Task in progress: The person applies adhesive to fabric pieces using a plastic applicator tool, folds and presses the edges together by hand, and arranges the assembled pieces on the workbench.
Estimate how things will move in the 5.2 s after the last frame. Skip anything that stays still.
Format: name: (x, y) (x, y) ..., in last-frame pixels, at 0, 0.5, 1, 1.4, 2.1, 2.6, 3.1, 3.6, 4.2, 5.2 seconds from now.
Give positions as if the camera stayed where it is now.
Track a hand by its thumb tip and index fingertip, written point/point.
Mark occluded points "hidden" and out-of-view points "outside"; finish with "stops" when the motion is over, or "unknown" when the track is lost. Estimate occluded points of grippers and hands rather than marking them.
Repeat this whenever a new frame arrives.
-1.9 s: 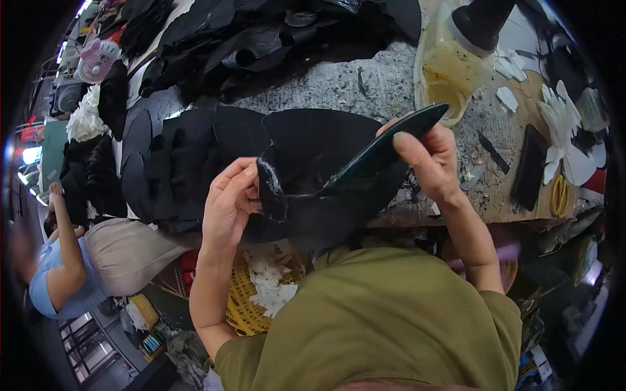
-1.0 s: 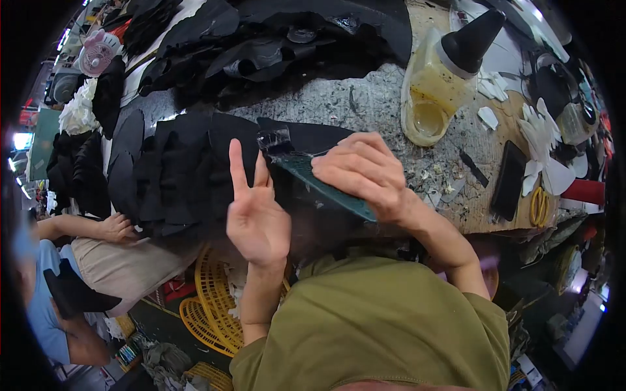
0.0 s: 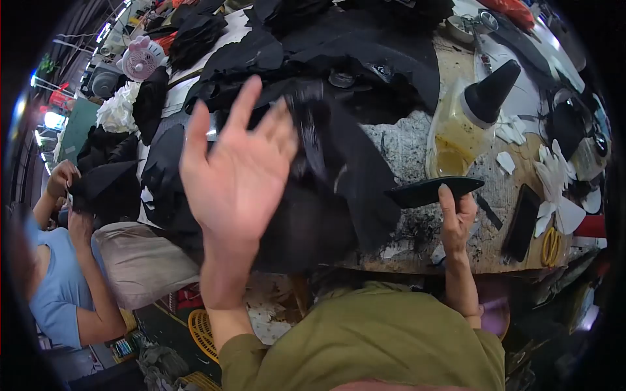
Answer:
dark green plastic applicator: (433, 191) (448, 189) (414, 223) (454, 208) (296, 250) (343, 221) (310, 238) (464, 165) (360, 199) (343, 205)
black fabric piece: (289, 223) (289, 223) (300, 208) (338, 218) (329, 214) (339, 230) (342, 232) (339, 234) (343, 234) (335, 239)
left hand: (197, 105)/(265, 78) (158, 19)/(182, 15) (320, 263)/(322, 243) (374, 268)/(369, 252) (261, 221)/(259, 215) (277, 232)/(268, 221) (276, 237)/(274, 233) (288, 208)/(291, 212) (286, 223)/(292, 225) (279, 221)/(289, 220)
right hand: (442, 189)/(439, 186) (456, 187)/(454, 184) (424, 219)/(423, 209) (470, 207)/(470, 195) (312, 244)/(291, 242) (344, 223)/(344, 220) (312, 237)/(307, 231) (463, 168)/(467, 167) (361, 200)/(359, 207) (348, 205)/(345, 210)

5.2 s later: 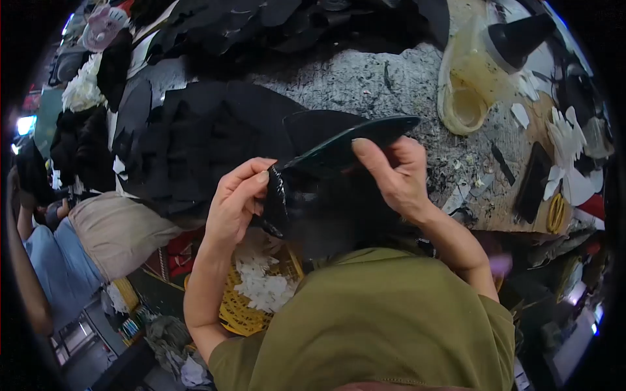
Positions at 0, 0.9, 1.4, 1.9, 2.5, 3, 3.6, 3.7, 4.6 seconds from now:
dark green plastic applicator: (347, 145) (376, 179) (364, 129) (380, 199) (485, 153) (499, 124) (483, 141) (490, 142) (327, 185)
black fabric piece: (333, 188) (342, 180) (351, 169) (347, 166) hidden hidden hidden hidden hidden
black fabric piece: hidden hidden hidden hidden (278, 149) (278, 149) (314, 148) (314, 143) (353, 150)
left hand: (262, 171)/(275, 167) (304, 187)/(240, 130) (295, 171)/(253, 117) (211, 168)/(265, 112) unknown
right hand: (354, 145)/(349, 151) (378, 179)/(373, 162) (362, 131)/(361, 114) (375, 203)/(377, 194) (493, 153)/(489, 146) (498, 121)/(503, 116) (501, 139)/(496, 135) (510, 143)/(506, 138) (343, 178)/(325, 168)

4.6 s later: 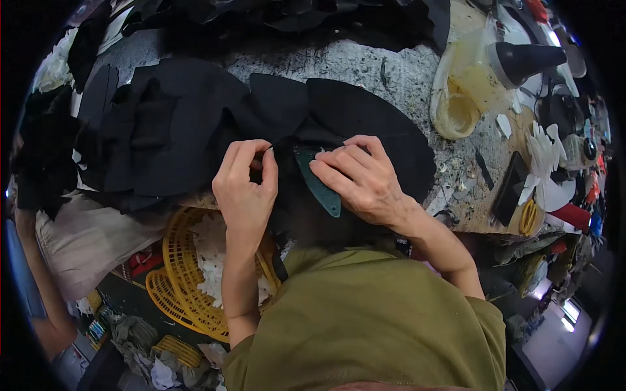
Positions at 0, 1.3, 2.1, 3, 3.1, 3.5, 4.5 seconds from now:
dark green plastic applicator: (318, 184) (491, 162) (393, 243) (372, 208) (403, 199) (442, 177) (419, 189)
black fabric piece: (347, 147) (355, 168) (359, 156) (340, 160) (337, 159) (349, 162) (343, 154)
left hand: (266, 152)/(264, 147) (297, 128)/(302, 133) (303, 138)/(311, 152) (266, 141)/(278, 146) (266, 140)/(281, 138) (337, 179)/(279, 96) (200, 151)/(271, 83)
right hand: (335, 176)/(317, 165) (493, 159)/(494, 160) (390, 232)/(384, 220) (376, 203)/(370, 192) (399, 195)/(401, 183) (434, 178)/(442, 169) (413, 189)/(421, 181)

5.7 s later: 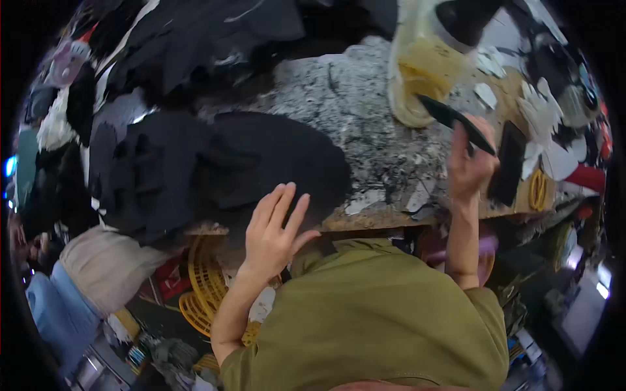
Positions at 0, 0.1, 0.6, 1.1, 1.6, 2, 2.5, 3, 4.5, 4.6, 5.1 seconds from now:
dark green plastic applicator: (455, 121) (453, 138) (403, 120) (405, 114) (431, 132) (440, 137) (414, 139) (447, 129) (443, 132) (441, 133) (485, 128)
black fabric piece: (279, 171) (276, 171) (242, 176) (180, 172) (179, 163) (175, 165) (176, 165) (269, 188) (288, 191) (275, 182) (321, 178)
stack of black fabric pieces: (161, 176) (161, 176) (161, 176) (134, 193) (133, 179) (130, 180) (126, 178) (185, 183) (188, 201) (186, 190) (193, 180)
left hand: (311, 232)/(304, 197) (305, 234)/(301, 205) (261, 219)/(264, 198) (191, 223)/(180, 187) (169, 217)/(159, 176) (170, 216)/(158, 171) (161, 224)/(160, 177) (246, 234)/(248, 203) (271, 240)/(282, 223) (262, 239)/(265, 221) (328, 235)/(321, 224)
right hand: (457, 121)/(460, 115) (456, 139)/(457, 132) (427, 115)/(426, 96) (427, 114)/(426, 98) (450, 136)/(452, 122) (462, 141)/(463, 132) (436, 139)/(434, 127) (465, 131)/(461, 119) (462, 136)/(464, 126) (463, 136)/(465, 126) (499, 140)/(498, 128)

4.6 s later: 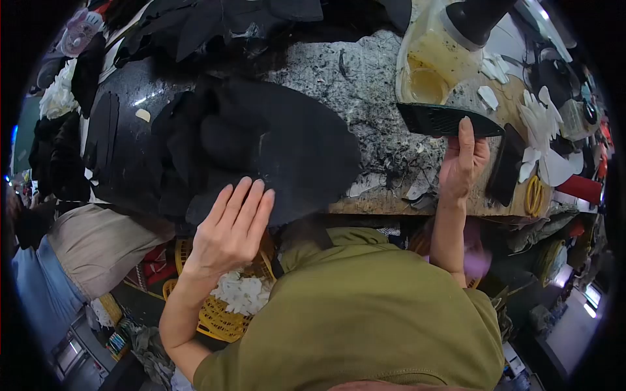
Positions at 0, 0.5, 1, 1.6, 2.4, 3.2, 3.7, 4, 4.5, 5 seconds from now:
dark green plastic applicator: (446, 120) (487, 120) (309, 160) (304, 169) (484, 109) (350, 106) (361, 194) (387, 130) (327, 165) (418, 144)
black fabric piece: (279, 152) (329, 151) (326, 154) (329, 151) (329, 157) (325, 170) (338, 152) (327, 162) stops
stack of black fabric pieces: (186, 152) (199, 128) stops
left hand: (259, 210)/(265, 190) (328, 212)/(322, 199) (249, 134)/(239, 126) (246, 141)/(238, 147) (249, 157)/(248, 109) (268, 141)/(277, 149) (275, 136)/(282, 149) (254, 139)/(267, 141) (242, 144)/(252, 145) (268, 163)/(239, 103)
right hand: (467, 125)/(468, 116) (501, 131)/(500, 120) (323, 156)/(305, 139) (317, 166)/(294, 160) (486, 106)/(482, 103) (351, 112)/(356, 111) (365, 197)/(359, 174) (396, 127)/(388, 129) (333, 169)/(319, 151) (408, 152)/(414, 135)

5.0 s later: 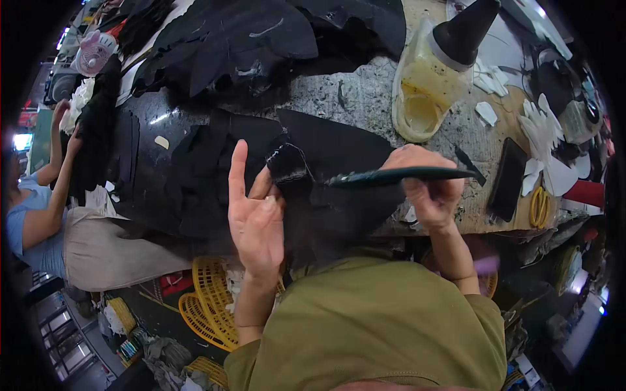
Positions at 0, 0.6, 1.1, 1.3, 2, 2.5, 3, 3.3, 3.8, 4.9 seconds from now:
dark green plastic applicator: (399, 177) (353, 159) (415, 182) (449, 152) (406, 137) (438, 125) (295, 208) (278, 220) (299, 219) (298, 140)
black fabric piece: (328, 186) (334, 188) (335, 174) (336, 50) (251, 61) stops
black fabric piece: hidden hidden hidden (259, 197) (266, 178) (324, 181) (277, 187) (234, 187) (288, 188) (270, 180)
left hand: (270, 199)/(245, 144) (281, 180)/(250, 133) (226, 148)/(265, 104) unknown
right hand: (392, 184)/(394, 169) (351, 162)/(348, 139) (419, 186)/(420, 176) (463, 160)/(461, 149) (421, 137)/(419, 124) (442, 127)/(445, 120) (307, 201)/(286, 192) (287, 213)/(269, 205) (306, 211)/(296, 207) (299, 138)/(306, 144)

